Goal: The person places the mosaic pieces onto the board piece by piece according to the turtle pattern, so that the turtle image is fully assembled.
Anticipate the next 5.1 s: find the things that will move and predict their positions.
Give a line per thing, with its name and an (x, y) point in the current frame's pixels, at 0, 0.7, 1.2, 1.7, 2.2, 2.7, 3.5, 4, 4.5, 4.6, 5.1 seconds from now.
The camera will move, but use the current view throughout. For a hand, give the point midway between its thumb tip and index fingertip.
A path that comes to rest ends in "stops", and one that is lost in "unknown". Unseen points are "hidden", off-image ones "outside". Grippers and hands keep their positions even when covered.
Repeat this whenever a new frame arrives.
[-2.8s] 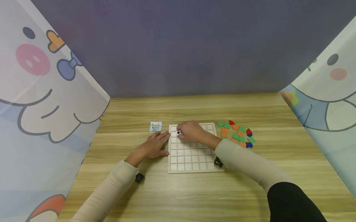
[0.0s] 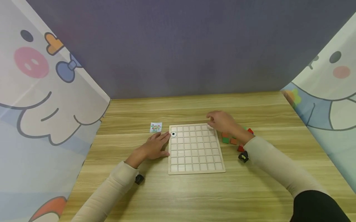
green square tile: hidden hidden (227, 125) (227, 124) (221, 122) (204, 128) (181, 138) (175, 140) stops
right hand: (208, 122) (224, 123) (228, 126) (229, 126) (223, 121) (206, 127) (182, 138) (175, 141) (174, 141) (174, 141) (179, 136)

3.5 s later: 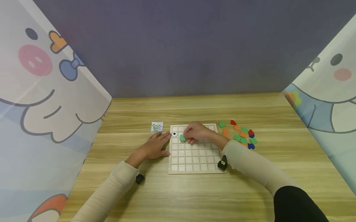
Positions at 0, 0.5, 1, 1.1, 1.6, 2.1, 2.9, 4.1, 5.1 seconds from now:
green square tile: (182, 138) (176, 140) stops
red quarter-circle tile: (233, 123) (233, 123) (233, 123) (233, 123) (233, 123) (233, 123) (233, 123) (232, 121) (227, 118)
right hand: (183, 138) (176, 141) (175, 140) (175, 140) (180, 136) (198, 127) (229, 117) (233, 123) (228, 119)

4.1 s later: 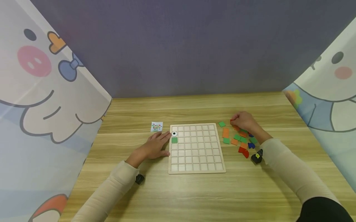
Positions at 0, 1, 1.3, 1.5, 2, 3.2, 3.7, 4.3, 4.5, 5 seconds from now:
red quarter-circle tile: (233, 121) (227, 118) (218, 120) (212, 120) (199, 124) (181, 134) stops
right hand: (233, 122) (228, 119) (219, 118) (214, 120) (199, 124) (181, 135) (181, 135) (191, 129) (197, 126) (209, 122)

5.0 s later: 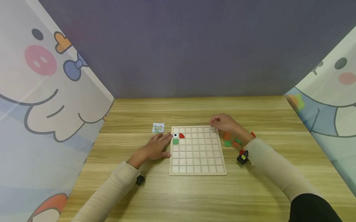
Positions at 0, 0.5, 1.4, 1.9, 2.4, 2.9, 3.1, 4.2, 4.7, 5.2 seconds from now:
green square tile: hidden hidden (223, 126) (224, 126) (219, 125) (210, 126) (207, 128) (186, 137) (182, 141) (182, 142)
right hand: (211, 124) (220, 126) (223, 127) (225, 127) (222, 124) (212, 126) (209, 127) (186, 137) (182, 141) (182, 141)

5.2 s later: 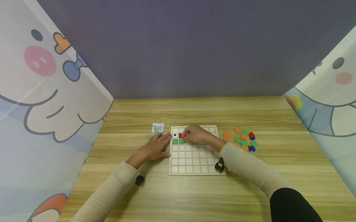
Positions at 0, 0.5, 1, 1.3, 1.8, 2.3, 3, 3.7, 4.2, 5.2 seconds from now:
green square tile: (227, 144) (227, 144) (227, 144) (227, 144) (227, 144) (227, 144) (226, 144) (225, 145) (221, 140) (194, 143)
right hand: (182, 141) (189, 135) (202, 132) (209, 133) (221, 138) (225, 144) (228, 147) (228, 146) (222, 139) (195, 143)

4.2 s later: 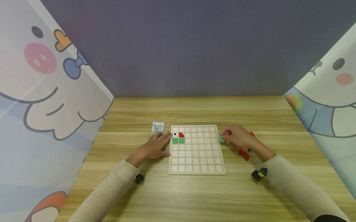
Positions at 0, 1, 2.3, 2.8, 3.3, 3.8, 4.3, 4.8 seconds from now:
green square tile: (221, 139) (195, 142) (182, 147) stops
right hand: (223, 139) (196, 142) (181, 147) (185, 145) (197, 140) (210, 137) (226, 138) (239, 149)

